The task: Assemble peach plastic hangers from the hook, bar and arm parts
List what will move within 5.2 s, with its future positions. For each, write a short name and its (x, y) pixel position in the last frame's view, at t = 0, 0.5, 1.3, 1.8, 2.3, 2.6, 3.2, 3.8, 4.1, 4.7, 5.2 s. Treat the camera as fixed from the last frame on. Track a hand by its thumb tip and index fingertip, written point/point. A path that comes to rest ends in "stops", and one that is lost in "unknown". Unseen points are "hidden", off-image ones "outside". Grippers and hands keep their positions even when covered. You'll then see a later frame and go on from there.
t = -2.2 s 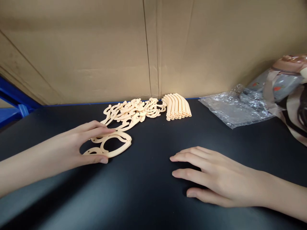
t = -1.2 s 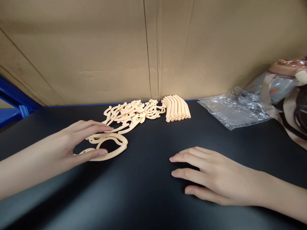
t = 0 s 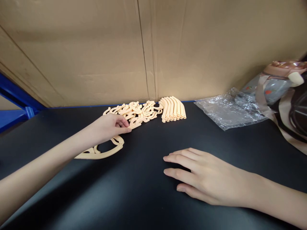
pair of wavy peach hanger arms: (134, 124) (155, 142) (166, 153) (163, 147) (162, 147) (162, 147) (157, 138) (156, 136) (156, 135) (151, 136) (151, 136)
left hand: (131, 129)/(127, 131) (152, 149)/(146, 151) (154, 156)/(160, 158) (152, 153)/(157, 153) (154, 155)/(157, 154) (154, 156)/(158, 155) (154, 157)/(157, 146) (153, 157)/(157, 142) (153, 156)/(156, 141) (157, 169)/(168, 156) (159, 178)/(172, 174)
right hand: (179, 187)/(166, 174) (183, 158)/(174, 145) (173, 155)/(175, 154) (176, 152)/(176, 150) (177, 147)/(177, 149) (178, 148)/(177, 149) (179, 147)/(177, 149) (179, 148)/(177, 151) (179, 149)/(177, 151) (179, 148)/(177, 150) (188, 114)/(182, 110)

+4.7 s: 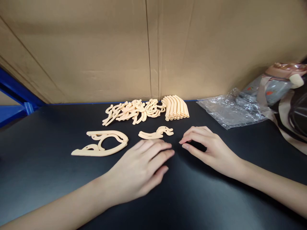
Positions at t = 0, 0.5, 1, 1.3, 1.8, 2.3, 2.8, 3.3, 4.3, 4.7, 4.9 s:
pair of wavy peach hanger arms: (156, 134) (156, 134) (156, 134) (156, 134) (156, 134) (156, 134) (167, 140) (176, 159) (158, 151) stops
curved peach hanger bar: hidden (185, 108) (187, 105) (186, 103) (190, 107) (202, 122) (187, 133) (168, 141) (165, 140) stops
curved peach hanger bar: hidden (183, 107) (183, 107) (185, 108) (191, 105) (202, 120) (186, 130) (168, 137) (164, 135) stops
left hand: (164, 165)/(173, 153) (166, 174)/(178, 170) (166, 175)/(177, 170) (165, 174)/(177, 170) (165, 175)/(177, 171) (164, 168)/(174, 162) (162, 161)/(166, 145) (172, 187)/(175, 165) (156, 180)/(163, 161) (156, 178)/(163, 160) (155, 177)/(163, 160)
right hand: (185, 145)/(182, 147) (192, 112)/(186, 108) (190, 111)/(190, 115) (188, 109)/(186, 109) (191, 109)/(194, 106) (208, 127)/(211, 121) (196, 139)/(197, 132) (177, 142)/(175, 137) (158, 101)/(159, 102) (153, 100)/(153, 102) (155, 100)/(155, 101)

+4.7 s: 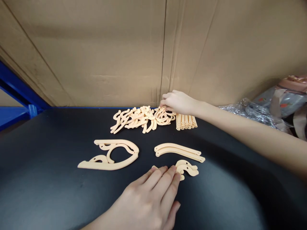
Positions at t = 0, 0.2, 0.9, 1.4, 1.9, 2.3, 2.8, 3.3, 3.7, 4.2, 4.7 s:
peach hanger hook: hidden hidden hidden hidden (153, 111) (157, 111) (165, 107) (201, 114) (232, 146) (238, 146) (237, 145)
left hand: (179, 201)/(182, 177) (177, 200)/(181, 177) (178, 202)/(182, 177) (179, 201)/(183, 176) (177, 200)/(182, 176) (178, 198)/(183, 175) (179, 199)/(183, 175) (168, 162)/(170, 155) (169, 111)/(163, 114) (162, 112)/(160, 115) (164, 114)/(157, 118)
right hand: (164, 107)/(164, 109) (166, 107)/(165, 108) (171, 105)/(167, 107) (159, 108)/(155, 110) (157, 107)/(157, 111) (158, 106)/(158, 108) (163, 101)/(160, 104) (197, 108)/(196, 113) (230, 141)/(221, 144) (235, 142)/(229, 143) (233, 140)/(228, 142)

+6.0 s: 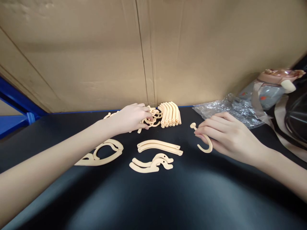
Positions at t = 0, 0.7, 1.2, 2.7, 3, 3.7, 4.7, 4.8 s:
pair of wavy peach hanger arms: (152, 164) (152, 164) (152, 164) (152, 164) (156, 166) (162, 187) stops
peach hanger hook: (205, 139) (203, 139) (191, 140) (186, 135) stops
left hand: (149, 125)/(150, 122) (149, 120)/(147, 120) (142, 135)/(140, 137) (133, 158)/(140, 163) (144, 171)/(151, 171) (147, 173)/(151, 168) (136, 152)/(134, 155) (138, 151)/(135, 154)
right hand: (202, 135)/(198, 136) (201, 136)/(195, 136) (199, 139)/(191, 139) (186, 137)/(183, 138) (185, 139)/(182, 139) (185, 139)/(182, 138) (184, 140)/(180, 139) (186, 137)/(180, 138)

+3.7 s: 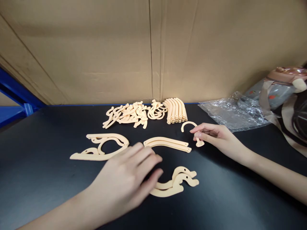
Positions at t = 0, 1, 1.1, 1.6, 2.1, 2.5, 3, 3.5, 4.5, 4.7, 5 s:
curved peach hanger bar: (168, 144) (169, 143) (171, 143) (164, 167) (153, 180) (129, 180) (134, 163) (147, 159) (160, 164) stops
left hand: (157, 168)/(161, 163) (145, 147)/(142, 150) (146, 146)/(143, 149) (150, 141)/(150, 145) (144, 134)/(151, 142) (146, 134)/(148, 141) (152, 143)/(156, 142) (159, 151)/(159, 150) (157, 167)/(168, 157) stops
right hand: (196, 135)/(191, 135) (194, 136)/(188, 135) (197, 133)/(188, 135) (213, 137)/(188, 131) (209, 128)/(186, 132) (206, 134)/(185, 132) (195, 138)/(185, 129) (195, 140)/(187, 137) (194, 140)/(185, 136) (194, 140)/(187, 136) (194, 138)/(192, 124)

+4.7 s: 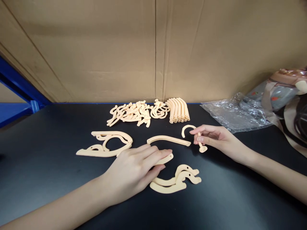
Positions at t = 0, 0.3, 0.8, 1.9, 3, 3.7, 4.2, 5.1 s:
curved peach hanger bar: (162, 161) (163, 161) (164, 162) (163, 162) (166, 167) (147, 155) (145, 156) (151, 152)
peach hanger hook: (197, 134) (198, 133) (198, 134) (176, 139) (176, 141) (178, 139) (179, 139) (156, 124)
left hand: (160, 163)/(171, 154) (160, 164)/(170, 155) (161, 167)/(173, 155) (161, 165)/(172, 157) (160, 169)/(175, 163) (154, 164)/(174, 159) (155, 163)/(172, 156) (159, 155)/(159, 143)
right hand: (197, 139)/(190, 135) (197, 136)/(194, 123) (197, 138)/(191, 134) (173, 142)/(170, 142) (174, 146)/(177, 144) (174, 143)/(178, 142) (175, 142)/(180, 142) (182, 136)/(181, 133)

